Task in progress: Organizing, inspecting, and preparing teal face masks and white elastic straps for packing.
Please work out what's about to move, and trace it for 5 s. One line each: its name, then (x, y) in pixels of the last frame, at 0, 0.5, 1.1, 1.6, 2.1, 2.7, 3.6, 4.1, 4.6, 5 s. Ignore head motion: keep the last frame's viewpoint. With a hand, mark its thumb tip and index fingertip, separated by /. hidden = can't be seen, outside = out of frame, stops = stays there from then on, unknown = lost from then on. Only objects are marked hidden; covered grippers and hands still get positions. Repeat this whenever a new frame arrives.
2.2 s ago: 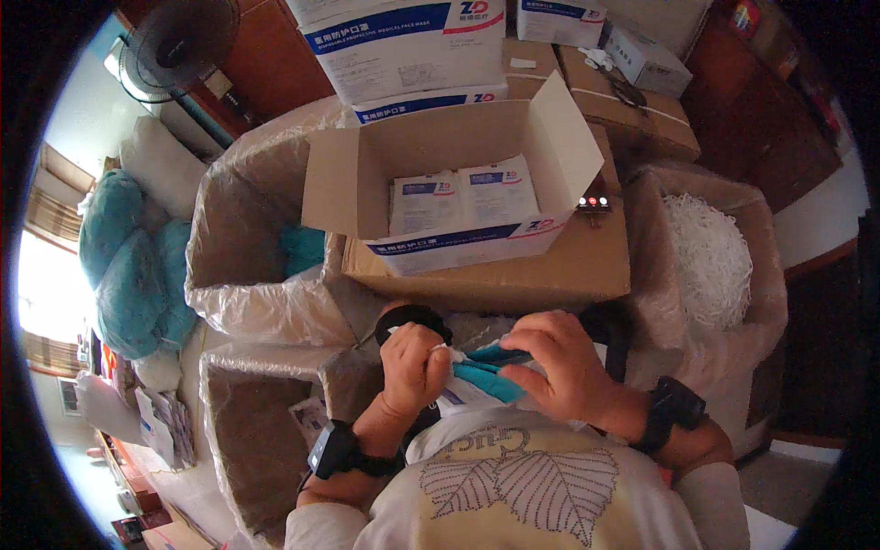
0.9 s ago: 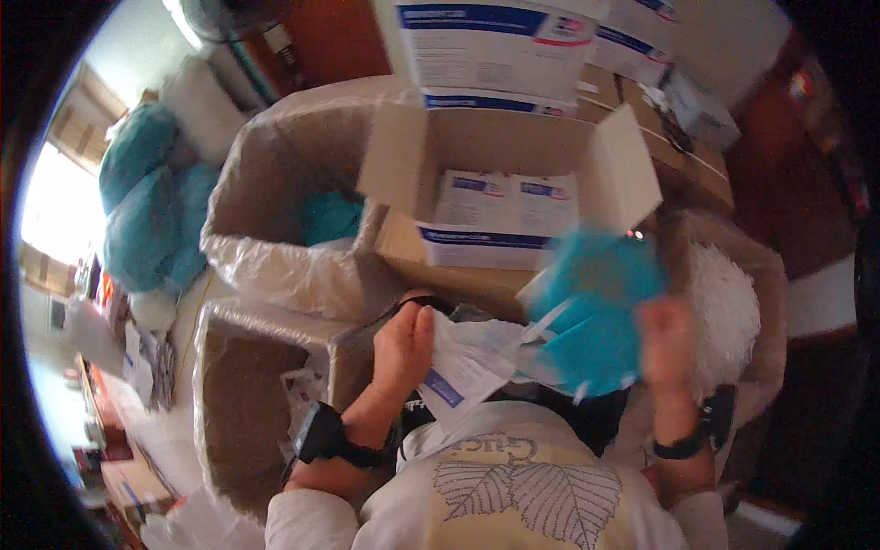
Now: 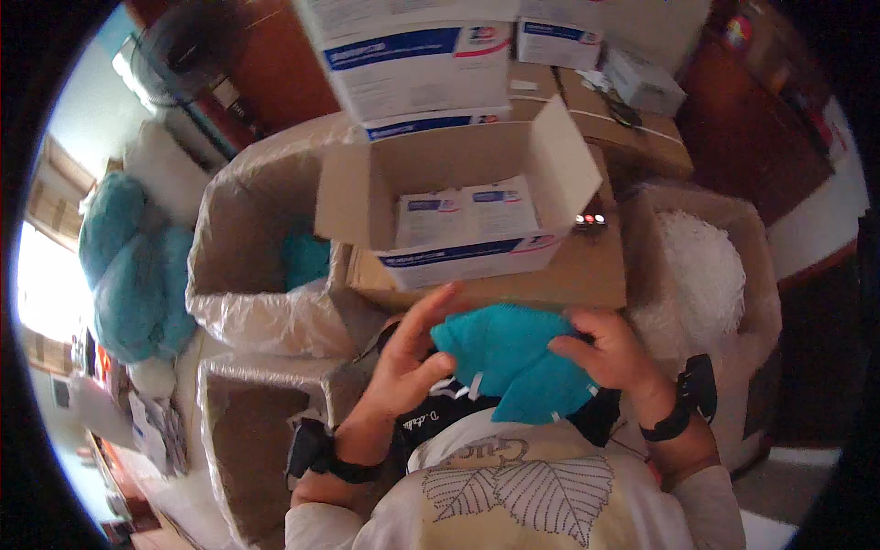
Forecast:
bunch of teal face masks with white straps: (512, 357) (562, 359) (539, 320) (524, 307) (514, 316) (489, 226) (674, 91) (673, 145) (655, 172) (668, 162)
left hand: (455, 362)/(448, 286) (495, 334)/(519, 305) (490, 306)/(502, 295) (476, 302)/(481, 292) (478, 313)/(490, 294) (439, 237)/(447, 212) (535, 301)/(546, 299) (619, 247)/(630, 193) (594, 338)/(601, 321) (575, 366)/(589, 336)
right hand: (553, 346)/(572, 343) (586, 351)/(603, 347) (609, 296)/(603, 306) (640, 282)/(617, 306) (540, 257)/(548, 266) (557, 256)/(540, 220) (749, 132)/(716, 97) (716, 182)/(665, 150) (699, 197)/(646, 174) (688, 192)/(646, 169)

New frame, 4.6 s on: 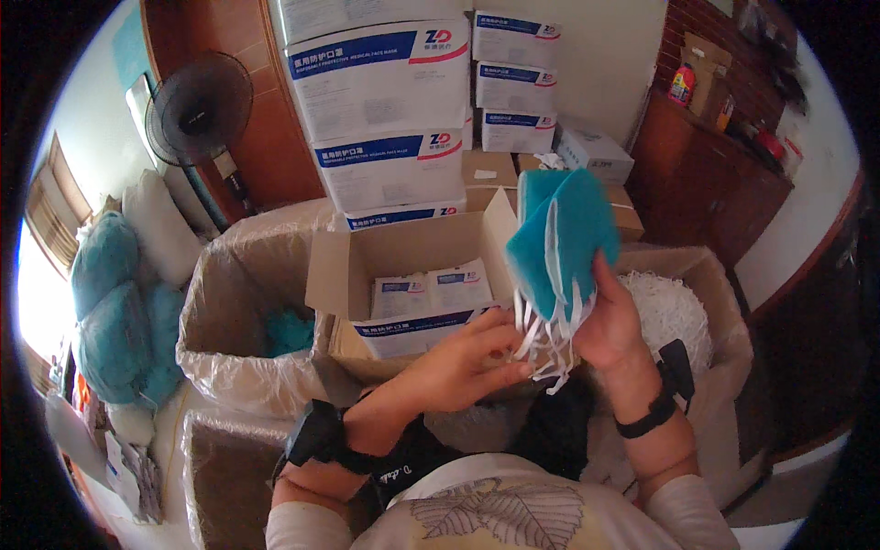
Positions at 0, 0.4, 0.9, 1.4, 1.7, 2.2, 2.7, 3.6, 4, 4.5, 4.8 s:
bunch of teal face masks with white straps: (561, 241) (567, 231) (555, 246) (515, 288) (509, 297) (480, 312) (478, 296) (533, 207) (512, 233) (498, 231) (500, 209)
left hand: (524, 374)/(528, 360) (495, 384)/(510, 366) (459, 325)/(465, 306) (438, 292)/(426, 254) (453, 345)/(462, 272) (440, 295)/(438, 273) (406, 268)/(402, 241) (508, 369)/(518, 359) (487, 290)/(472, 234) (466, 283)/(479, 258) (515, 323)/(526, 306)
right hand: (603, 253)/(559, 243) (600, 251)/(562, 239) (594, 259)/(566, 238) (544, 310)/(538, 273) (539, 312)/(530, 276) (511, 336)/(493, 297) (504, 309)/(493, 275) (576, 218)/(552, 195) (552, 247)/(542, 206) (533, 247)/(522, 206) (540, 225)/(520, 194)

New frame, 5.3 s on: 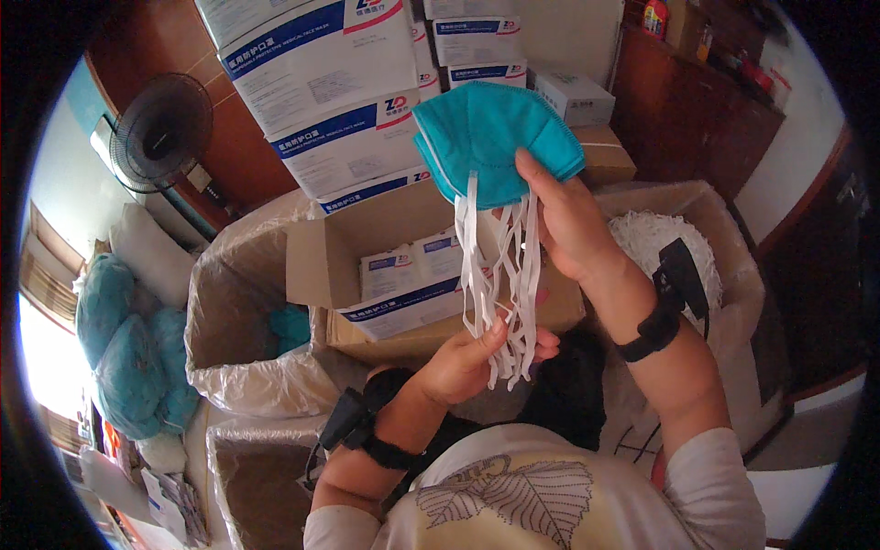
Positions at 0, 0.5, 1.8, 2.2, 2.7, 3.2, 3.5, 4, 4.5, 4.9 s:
bunch of teal face masks with white straps: (495, 142) (507, 136) (527, 148) (400, 351) (400, 351) (401, 341) (400, 343) (420, 334) (426, 359) (422, 372)
left hand: (498, 317)/(536, 302) (506, 324)/(516, 296) (475, 323)/(479, 314) (402, 325)/(423, 331) (404, 352)/(425, 346) (402, 345)/(427, 332) (401, 343)/(428, 332) (419, 350)/(440, 337) (373, 353)/(382, 366) (387, 357)/(399, 372)
right hand: (527, 153)/(507, 141) (543, 149)/(522, 137) (553, 157)/(539, 143) (463, 342)/(451, 375) (438, 383)/(437, 365) (433, 383)/(437, 377) (426, 383)/(428, 373) (438, 369)/(441, 378) (447, 414)/(455, 404) (471, 427)/(478, 415)

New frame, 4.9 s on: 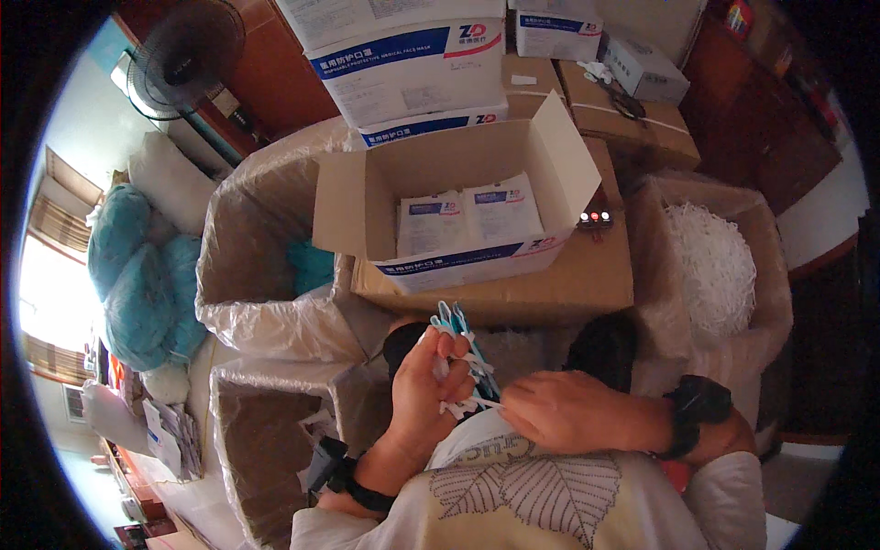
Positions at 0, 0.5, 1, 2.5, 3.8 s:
bunch of teal face masks with white straps: (467, 352) (493, 355) (519, 361) (480, 327) (473, 339)
left hand: (429, 329)/(441, 349) (517, 407)/(515, 399) (534, 426)/(532, 416) (398, 288)/(414, 297) (415, 307)/(433, 332)
right hand: (512, 422)/(521, 409) (536, 430)/(542, 423) (558, 444)/(565, 437) (511, 337)/(509, 335) (518, 411)/(537, 407)

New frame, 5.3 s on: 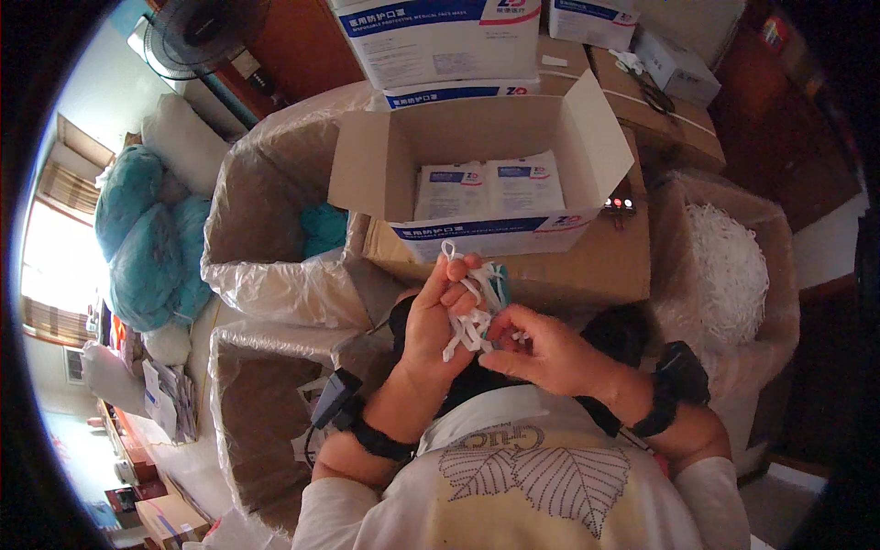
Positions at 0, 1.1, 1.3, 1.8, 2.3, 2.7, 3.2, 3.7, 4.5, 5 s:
bunch of teal face masks with white straps: (487, 294) (521, 384) (496, 380) (491, 309) (468, 291) (480, 286) (510, 359) (444, 303) (472, 289) (537, 371)
left hand: (440, 256)/(452, 275) (512, 449)/(511, 443) (482, 415)/(479, 417) (433, 264)/(453, 268) (427, 259)/(456, 261) (432, 250)/(459, 277) (480, 357)/(490, 413) (371, 263)/(388, 293) (415, 258)/(446, 274) (532, 435)/(527, 419)
right hand: (489, 357)/(495, 341) (571, 444)/(585, 441) (617, 413)/(631, 416) (508, 327)/(498, 324) (476, 341)/(478, 319) (473, 350)/(480, 366) (575, 441)/(578, 444) (625, 354)/(626, 377) (481, 337)/(484, 338) (555, 434)/(556, 435)

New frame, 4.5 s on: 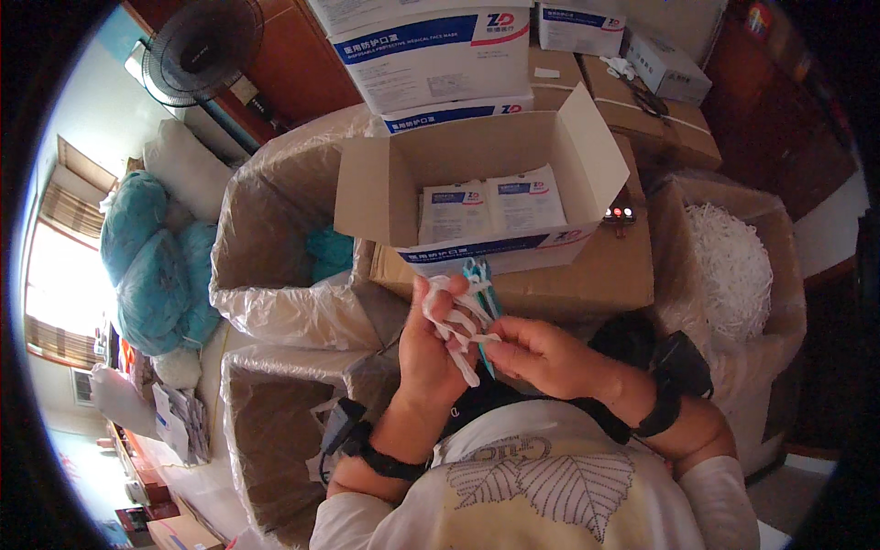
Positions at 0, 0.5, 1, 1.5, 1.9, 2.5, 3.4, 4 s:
bunch of teal face masks with white straps: (477, 309) (544, 384) (457, 414) (481, 317) (540, 331) (537, 395) (517, 384) (536, 438)
left hand: (420, 282)/(451, 296) (542, 446)/(537, 431) (463, 361)/(470, 376) (428, 267)/(450, 281) (516, 276)/(545, 280) (543, 370)/(523, 362) (497, 334)/(493, 346) (526, 431)/(521, 423)
right hand: (488, 355)/(491, 356) (565, 444)/(566, 444) (610, 368)/(601, 372) (550, 331)/(559, 299) (529, 331)/(535, 298) (548, 367)/(552, 357) (578, 305)/(561, 315) (591, 468)/(601, 451)

